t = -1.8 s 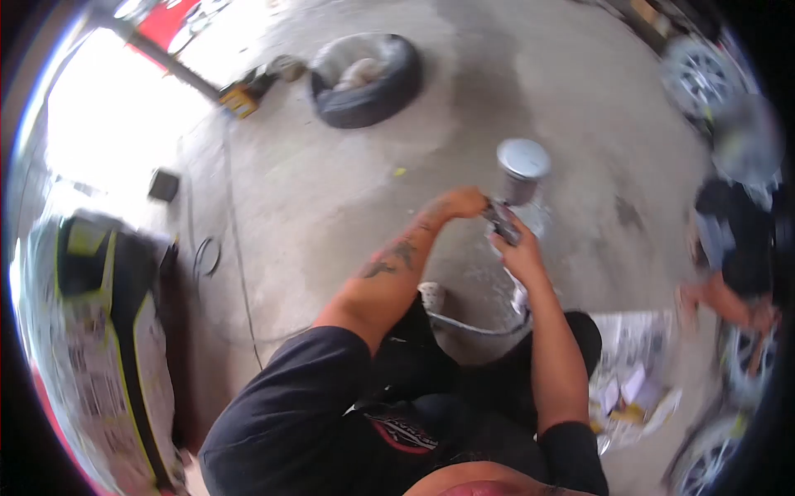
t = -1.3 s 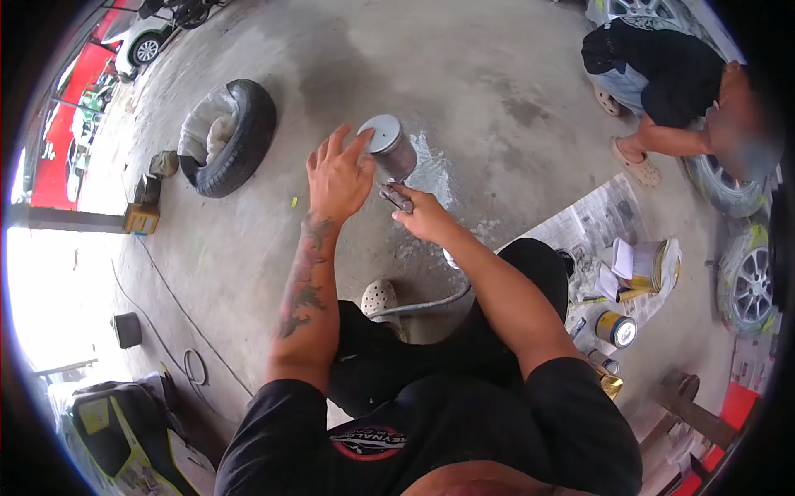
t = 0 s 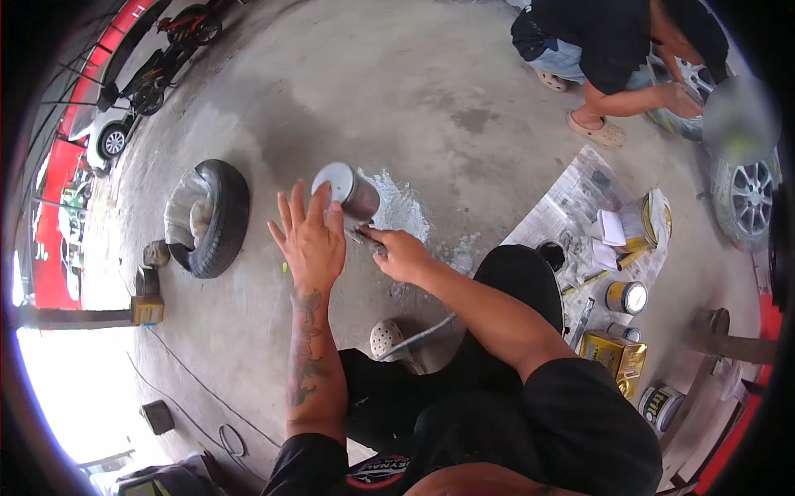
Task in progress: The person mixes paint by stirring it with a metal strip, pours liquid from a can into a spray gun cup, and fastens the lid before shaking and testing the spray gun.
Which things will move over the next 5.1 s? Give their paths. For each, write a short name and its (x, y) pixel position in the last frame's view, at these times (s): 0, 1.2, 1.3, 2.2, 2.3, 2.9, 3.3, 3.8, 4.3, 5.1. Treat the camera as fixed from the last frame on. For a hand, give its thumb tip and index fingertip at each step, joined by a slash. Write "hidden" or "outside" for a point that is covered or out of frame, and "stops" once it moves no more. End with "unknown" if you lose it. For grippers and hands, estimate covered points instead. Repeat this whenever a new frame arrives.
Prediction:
metal spray gun with cup: (364, 223) (374, 223) (378, 224) (365, 224) (363, 225) (362, 227) (368, 219) (372, 216) (381, 215) (388, 226)
round silver cup lid: (333, 182) (343, 182) (348, 181) (333, 183) (329, 185) (327, 184) (334, 179) (339, 170) stops
left hand: (339, 208)/(325, 190) (360, 205)/(329, 183) (364, 204)/(336, 185) (331, 210)/(320, 180) (330, 211)/(321, 183) (330, 210)/(316, 187) (337, 208)/(323, 184) (338, 199)/(329, 175) (340, 196)/(333, 173) (339, 186)/(329, 170)

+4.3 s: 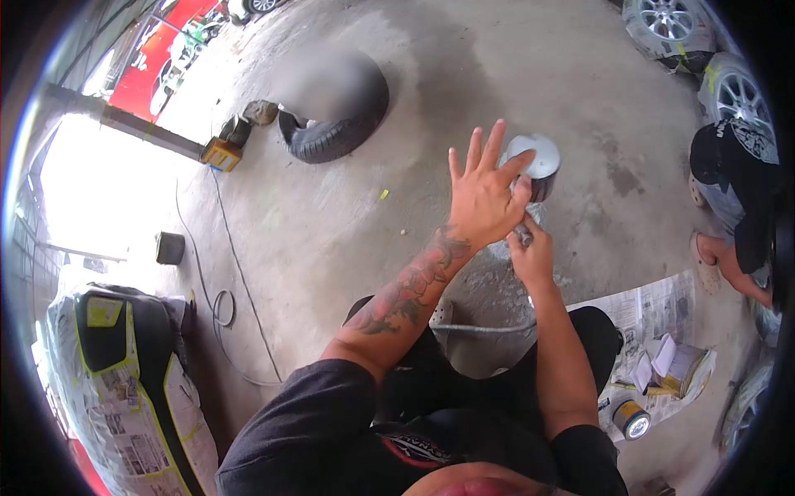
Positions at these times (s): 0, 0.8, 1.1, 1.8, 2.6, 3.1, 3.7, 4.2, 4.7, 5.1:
left hand: (523, 181)/(524, 155) (532, 174)/(526, 150) (534, 178)/(529, 156) (521, 179)/(516, 157) (498, 193)/(528, 157) (494, 202)/(531, 163) (491, 197)/(525, 159) (492, 199)/(529, 157) (499, 211)/(543, 163) (530, 212)/(536, 166)
right hand: (511, 234)/(515, 207) (508, 234)/(511, 209) (508, 234)/(513, 214) (512, 236)/(517, 215) (515, 240)/(517, 212) (524, 245)/(524, 213) (523, 246)/(524, 215) (521, 248)/(522, 215) (523, 252)/(526, 218) (519, 256)/(522, 222)

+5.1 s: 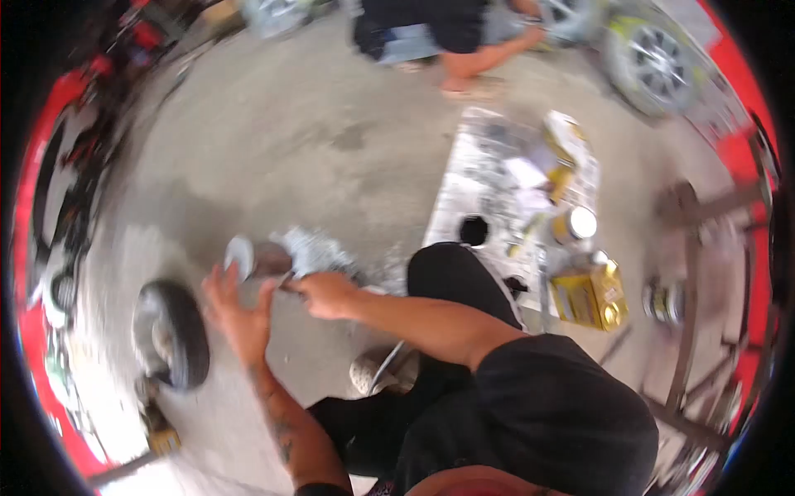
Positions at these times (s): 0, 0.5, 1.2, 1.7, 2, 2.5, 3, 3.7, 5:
left hand: (266, 286)/(233, 262) (268, 282)/(229, 266) (258, 281)/(225, 263) (263, 277)/(234, 258) (264, 277)/(235, 260) (267, 278)/(235, 260) (263, 278)/(235, 267) (257, 274)/(230, 261) (245, 273)/(223, 263)

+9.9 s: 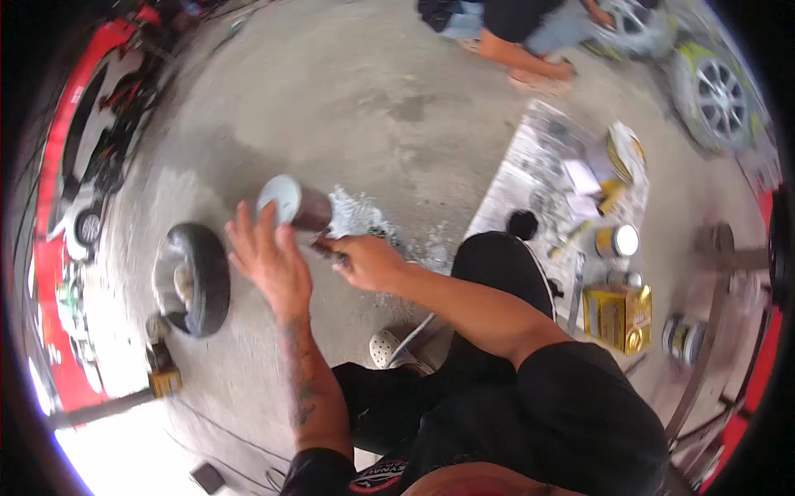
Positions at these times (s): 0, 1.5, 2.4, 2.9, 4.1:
metal spray gun with cup: (320, 232) (338, 246) (322, 243) (326, 228) (331, 242)
round silver cup lid: (280, 200) (285, 209) (281, 205) (294, 181) (291, 201)
left hand: (284, 226)/(272, 205) (288, 231)/(272, 217) (283, 230)/(269, 215) (317, 255)/(306, 235) (330, 261)/(326, 244)

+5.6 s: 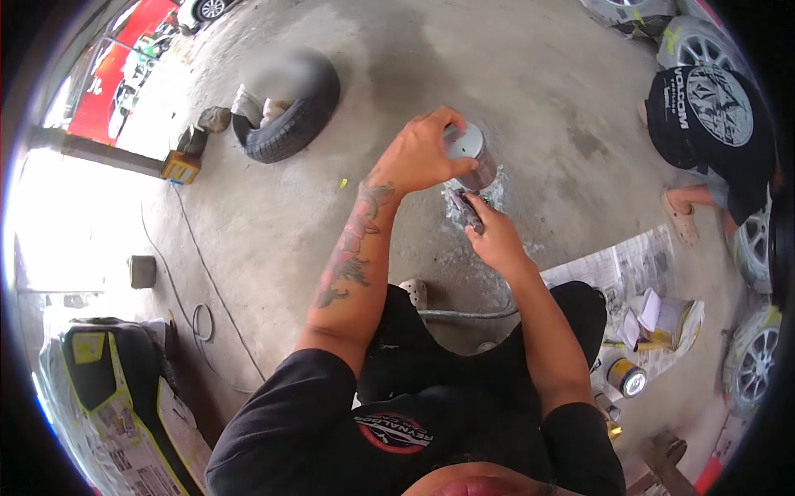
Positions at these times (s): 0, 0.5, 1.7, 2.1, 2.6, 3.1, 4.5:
metal spray gun with cup: (470, 198) (513, 175) (541, 172) (507, 183) (481, 190) (514, 182) (500, 182)
round silver cup lid: (462, 140) (533, 115) (578, 121) (513, 126) (468, 134) (446, 138) (462, 146)
left hand: (471, 163)/(456, 128) (474, 221)/(470, 214) (522, 246)/(522, 251) (502, 144)/(491, 110) (469, 153)/(460, 103) (456, 155)/(437, 122) (463, 138)/(460, 148)
right hand: (469, 228)/(469, 193) (501, 198)/(513, 171) (523, 186)/(535, 168) (498, 209)/(506, 178) (482, 221)/(482, 190) (502, 210)/(510, 178) (490, 211)/(499, 181)

